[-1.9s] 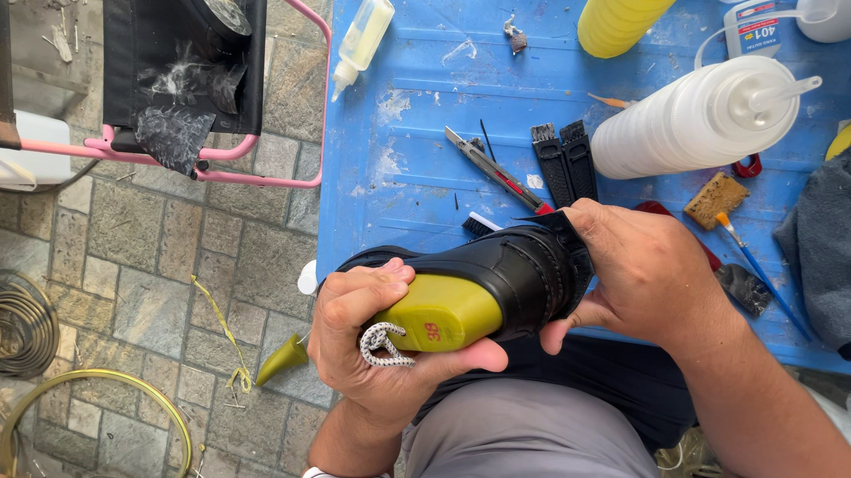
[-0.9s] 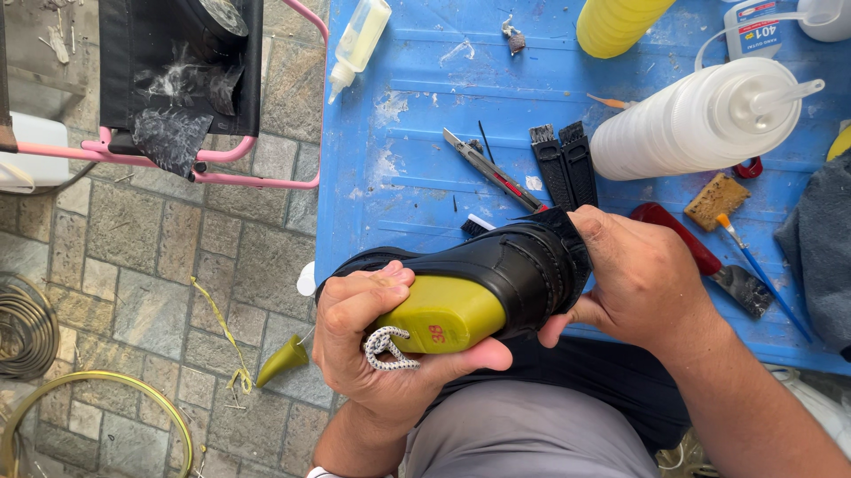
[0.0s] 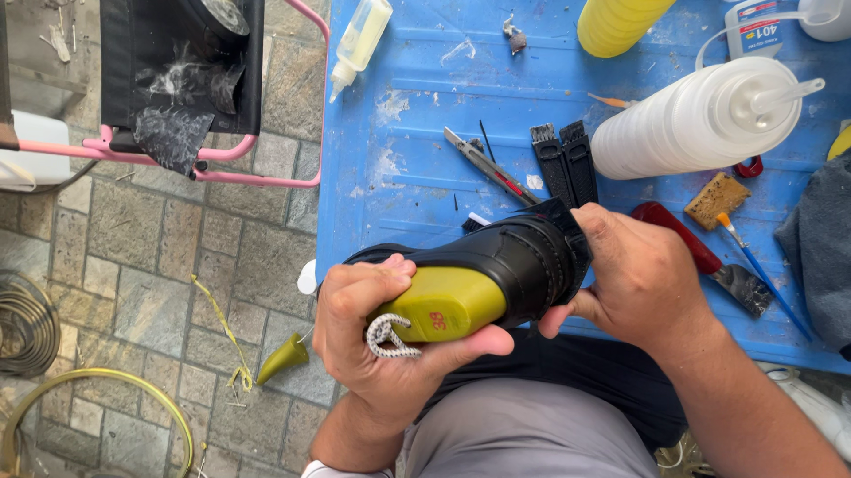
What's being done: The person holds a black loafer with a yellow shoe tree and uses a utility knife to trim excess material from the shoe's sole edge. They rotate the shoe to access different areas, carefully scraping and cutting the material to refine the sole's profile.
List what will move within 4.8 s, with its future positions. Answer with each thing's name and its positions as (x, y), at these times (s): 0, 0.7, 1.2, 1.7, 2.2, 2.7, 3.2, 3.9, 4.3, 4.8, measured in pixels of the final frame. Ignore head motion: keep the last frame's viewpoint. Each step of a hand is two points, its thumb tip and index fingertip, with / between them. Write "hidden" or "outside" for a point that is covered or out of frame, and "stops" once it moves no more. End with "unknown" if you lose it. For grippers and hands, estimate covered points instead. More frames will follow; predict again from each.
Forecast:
black loafer with yellow shoe tree: (475, 283) (504, 340) (478, 345) (480, 334) (481, 332) (483, 334) (483, 332) (482, 336) (484, 348) (471, 357)
left hand: (513, 350)/(402, 279) (500, 373)/(438, 336) (494, 386)/(431, 318) (494, 376)/(451, 302) (495, 374)/(450, 301) (497, 375)/(451, 300) (498, 373)/(453, 299) (497, 369)/(451, 293) (467, 345)/(447, 294) (453, 342)/(433, 295)
right hand: (524, 320)/(558, 222) (571, 373)/(560, 234) (544, 368)/(519, 244) (535, 362)/(524, 243) (537, 360)/(529, 243) (544, 359)/(535, 247) (544, 355)/(539, 252) (534, 377)/(528, 251) (543, 276)/(515, 231) (528, 323)/(473, 235)

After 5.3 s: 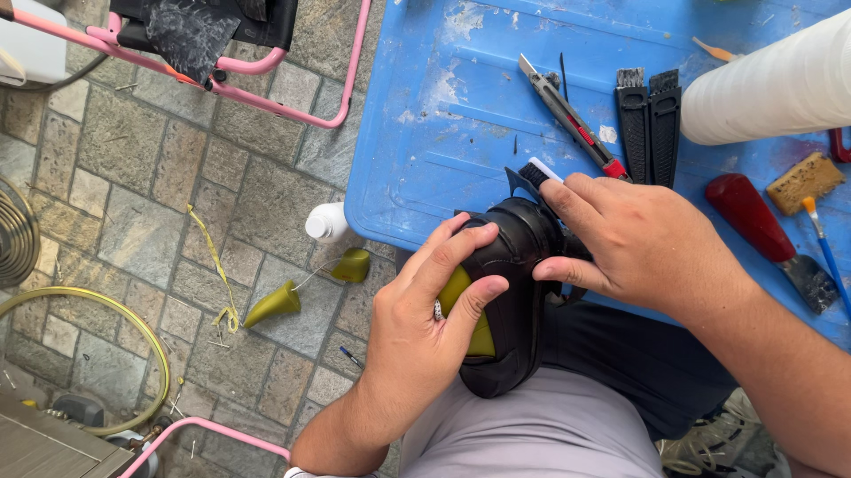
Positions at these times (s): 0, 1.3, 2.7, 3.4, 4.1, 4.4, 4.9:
black loafer with yellow shoe tree: (512, 299) (510, 302) (493, 331) stops
thin black rubber trimming with flared end: hidden hidden (522, 178) (510, 194) stops
left hand: (503, 284)/(483, 227) (500, 286)/(481, 232) (485, 362)/(493, 302) (487, 366)/(495, 315) (486, 360)/(493, 313) stops
right hand: (536, 277)/(554, 188) (535, 278)/(557, 199) (540, 262)/(547, 182) (526, 258)/(546, 199) (527, 253)/(550, 199) (527, 325)/(552, 200) (525, 318)/(550, 198)

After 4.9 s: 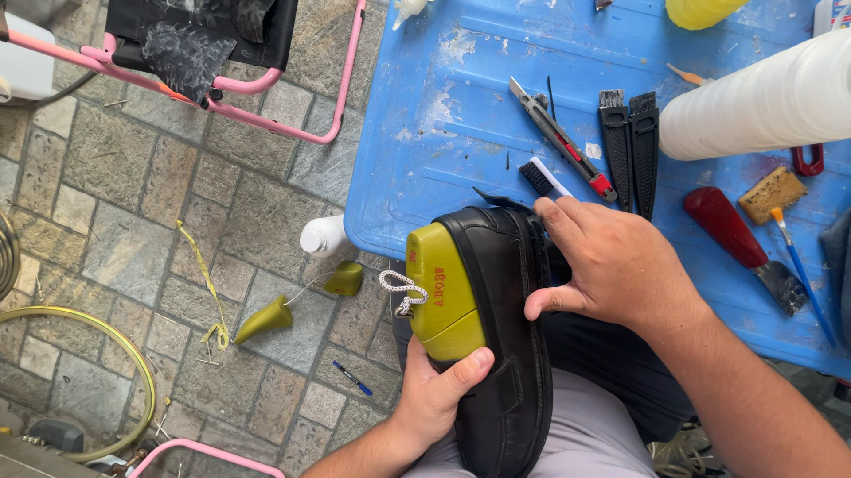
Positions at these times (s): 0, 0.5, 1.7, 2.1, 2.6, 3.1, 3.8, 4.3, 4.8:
black loafer with yellow shoe tree: (489, 332) (490, 332) (502, 333) stops
folding utility knife with black and red handle: hidden hidden (602, 239) (598, 244) (600, 246) (601, 254) (604, 264) (606, 271) (606, 280)
right hand: (521, 317)/(542, 203) (517, 312)/(543, 206) (540, 206)/(557, 207) (535, 201)/(554, 206) (539, 205)/(558, 214) (546, 212)/(559, 219) (550, 222)/(563, 227) (549, 229)/(568, 245) (550, 239)/(570, 253)

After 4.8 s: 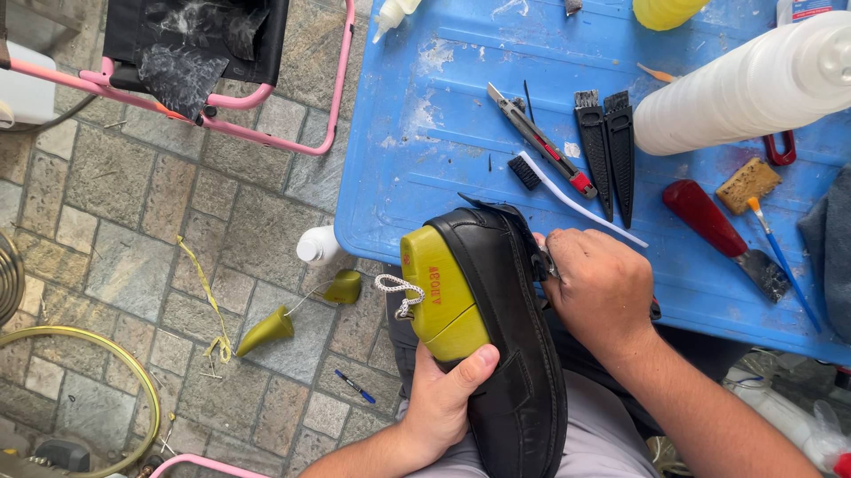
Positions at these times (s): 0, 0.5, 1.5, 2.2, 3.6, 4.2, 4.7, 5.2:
black loafer with yellow shoe tree: (497, 336) (498, 336) (497, 335) (471, 322) (483, 318) (471, 316) (366, 186) (410, 120)
folding utility knife with black and red handle: (592, 283) (593, 287) (593, 298) (616, 306) (609, 312) (596, 293) (591, 272) (638, 261)
curved black rubber trimming: hidden hidden hidden (549, 260) hidden hidden (521, 239) (521, 239)
thin black rubber trimming with flared end: (492, 204) (495, 205) (509, 196) (538, 170) stops
left hand: (489, 353)/(488, 311) (489, 351)/(489, 310) (488, 350)/(492, 314) (450, 354)/(487, 299) (468, 372)/(479, 305) (438, 346)/(498, 291) (382, 189)/(349, 134) (444, 129)/(381, 19)
right hand: (537, 244)/(556, 257) (537, 252)/(555, 259) (539, 261)/(558, 273) (576, 302)/(597, 309) (570, 307)/(565, 285) (556, 296)/(559, 257) (561, 242)/(559, 207) (623, 259)/(648, 210)

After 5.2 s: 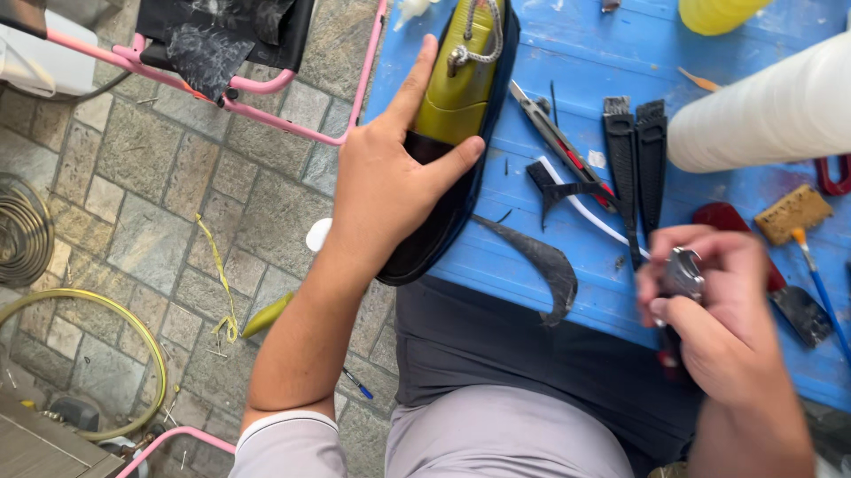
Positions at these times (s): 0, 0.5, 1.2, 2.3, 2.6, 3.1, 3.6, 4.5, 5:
folding utility knife with black and red handle: (678, 305) (684, 278) (713, 283) stops
black rubber half-sole sheet: (209, 62) (216, 59) (145, 42) (614, 282) (606, 307) (606, 321) (613, 318) (627, 296) (542, 319)
left hand: (484, 145)/(432, 26) (196, 74)/(205, 86) (124, 110)/(115, 76) (692, 407)/(691, 223) (583, 290)/(556, 186) (551, 300)/(542, 254) (496, 292)/(528, 274) (558, 350)/(523, 242) (481, 365)/(479, 302)
right hand: (662, 301)/(697, 253) (637, 292)/(664, 260) (633, 327)/(625, 294) (731, 304)/(558, 254) (692, 318)/(580, 274) (619, 337)/(591, 294) (641, 324)/(618, 287) (663, 322)/(655, 279) (642, 340)/(618, 272)

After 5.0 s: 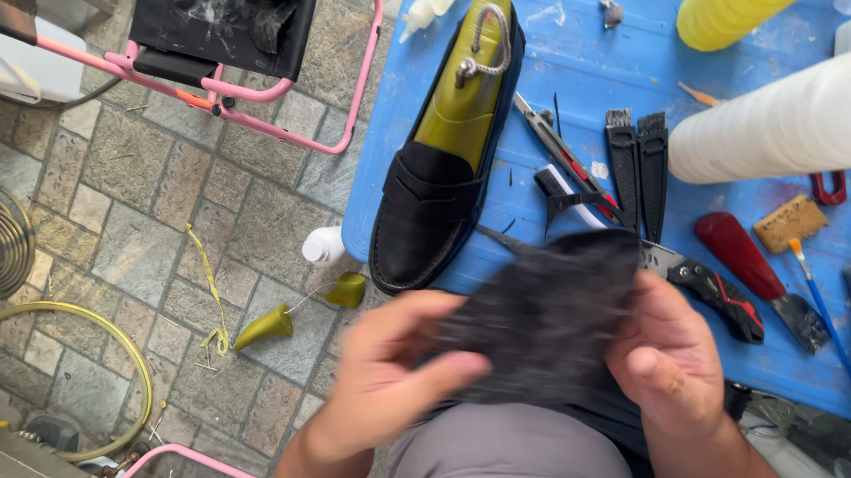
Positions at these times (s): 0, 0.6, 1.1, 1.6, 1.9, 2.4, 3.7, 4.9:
black loafer with yellow shoe tree: (447, 149) (447, 149) (447, 149) (447, 149) (447, 149) (455, 127) (444, 230) (432, 269)
black rubber half-sole sheet: (543, 321) (194, 45) (206, 54) (199, 60) stops
curved black rubber trimming: (505, 242) (522, 256) (513, 239) (521, 243) (528, 256) (537, 261) hidden hidden
left hand: (481, 369)/(477, 308) (160, 58)/(167, 52) (205, 70)/(166, 74) (311, 206)/(328, 216) (371, 249)/(342, 208) (484, 163)/(412, 68) (433, 293)/(464, 218) (428, 325)/(430, 251)
right hand: (633, 340)/(608, 275) (578, 316)/(559, 287) (572, 293)/(556, 270) (556, 267)/(543, 248) (553, 272)/(540, 253) (553, 273)/(541, 256) (541, 432)/(573, 311) (574, 385)/(598, 275)

